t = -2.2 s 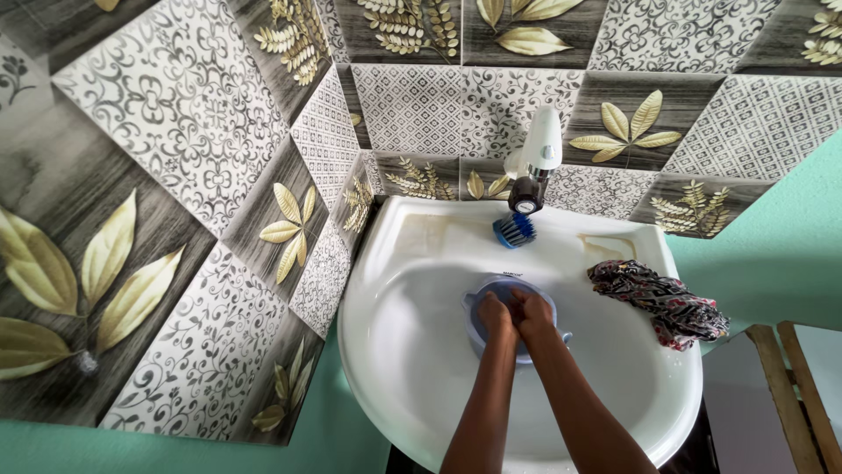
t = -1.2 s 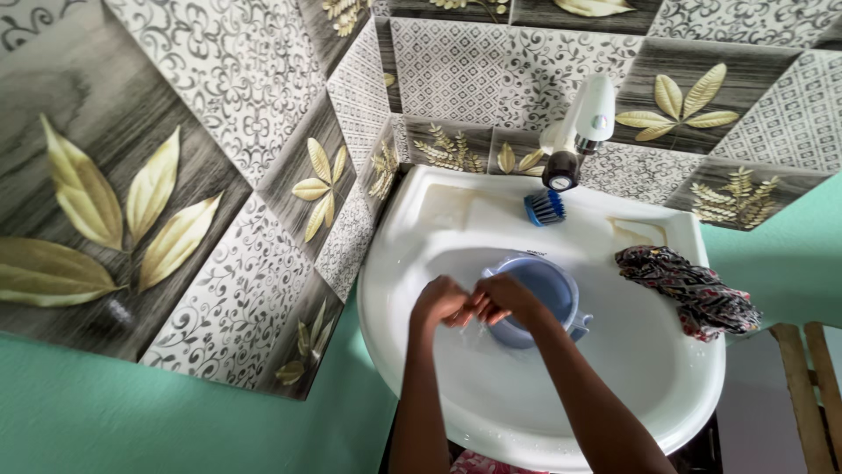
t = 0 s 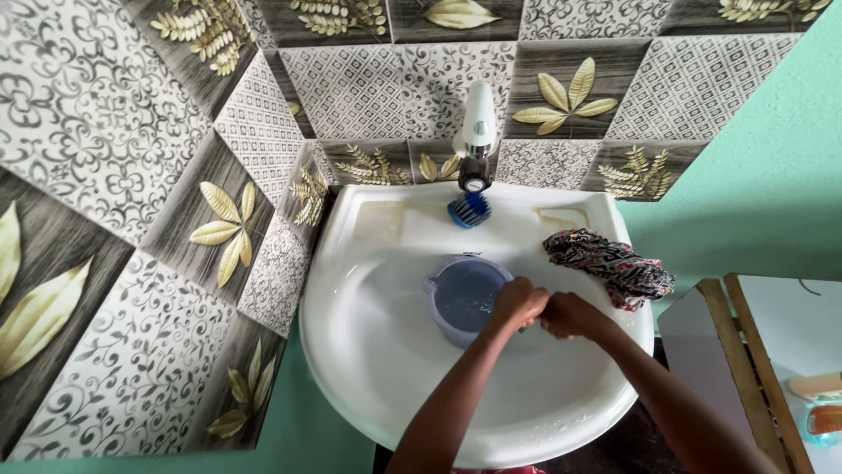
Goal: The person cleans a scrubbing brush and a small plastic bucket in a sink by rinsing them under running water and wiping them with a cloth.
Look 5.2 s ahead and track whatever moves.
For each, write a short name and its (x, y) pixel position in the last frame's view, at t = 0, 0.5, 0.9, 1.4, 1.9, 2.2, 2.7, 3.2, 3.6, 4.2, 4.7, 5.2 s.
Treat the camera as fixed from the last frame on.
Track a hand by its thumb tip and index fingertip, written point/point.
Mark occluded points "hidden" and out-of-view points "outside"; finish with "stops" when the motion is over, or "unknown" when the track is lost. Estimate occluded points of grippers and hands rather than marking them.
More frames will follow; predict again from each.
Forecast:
small light-blue plastic bucket: (470, 300) (470, 300) (470, 300) (470, 300) (470, 300) (480, 310) (528, 340) (473, 347) (442, 298) (556, 313) (479, 324) (465, 310)
left hand: (537, 300)/(533, 315) (450, 274)/(460, 273) (466, 274)/(469, 274) (565, 284)/(572, 289) (476, 285)/(471, 295) (430, 295)/(415, 287) (485, 370)/(484, 377) (417, 349)/(417, 354) (387, 286)/(382, 292) (497, 287)/(492, 295) (424, 300)/(428, 311) (414, 288)/(413, 300)
right hand: (535, 319)/(552, 336) (470, 272)/(458, 271) (491, 271)/(483, 270) (580, 285)/(573, 278) (508, 302)/(515, 311) (514, 305)/(517, 310) (541, 308)/(552, 300) (485, 318)/(499, 312) (455, 274)/(472, 272) (561, 286)/(586, 296) (518, 320)/(529, 321) (500, 304)/(506, 309)

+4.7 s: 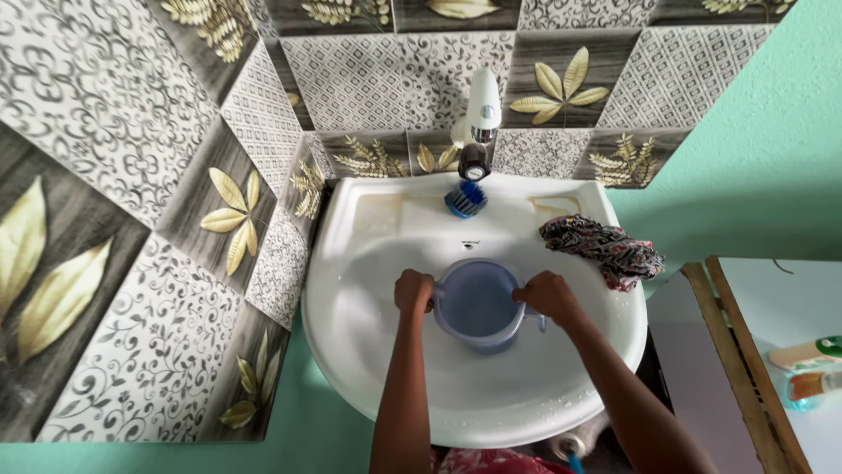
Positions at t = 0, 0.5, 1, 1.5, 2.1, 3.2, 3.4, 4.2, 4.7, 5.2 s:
small light-blue plastic bucket: (479, 304) (465, 292) (468, 289) (478, 291) stops
dark patterned cloth: (603, 249) (603, 249) (603, 249) (603, 249) (603, 249) (603, 249) (601, 237) (603, 234) outside (718, 212)
left hand: (424, 284)/(428, 294) (413, 274)/(413, 285) (428, 265)/(422, 277) (472, 265)/(467, 266) (467, 261)/(461, 264) (527, 253)/(525, 250) (566, 260)/(547, 241) (605, 219)/(573, 211) outside/(794, 119) (692, 152)/(649, 138)
right hand: (516, 299)/(526, 300) (498, 286)/(504, 290) (496, 279)/(511, 287) (482, 265)/(486, 267) (476, 259)/(479, 259) (600, 254)/(598, 219) (611, 256)/(616, 221) (647, 225)/(631, 225) (756, 243)/(748, 244) (788, 192)/(770, 193)

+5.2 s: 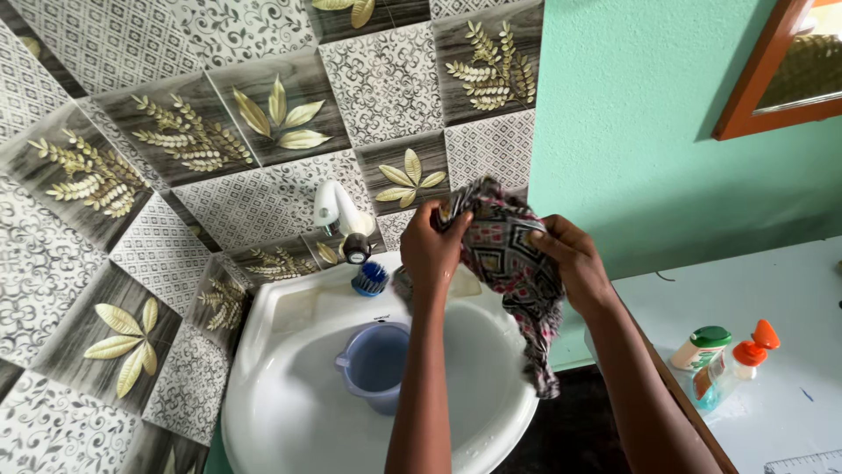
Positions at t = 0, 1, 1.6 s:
dark patterned cloth: (504, 257) (436, 172) (392, 123)
left hand: (472, 216)/(449, 210) (411, 146)/(408, 130) (395, 120)/(344, 106)
right hand: (544, 233)/(537, 235) (431, 200)/(465, 160) (365, 153)/(344, 129)

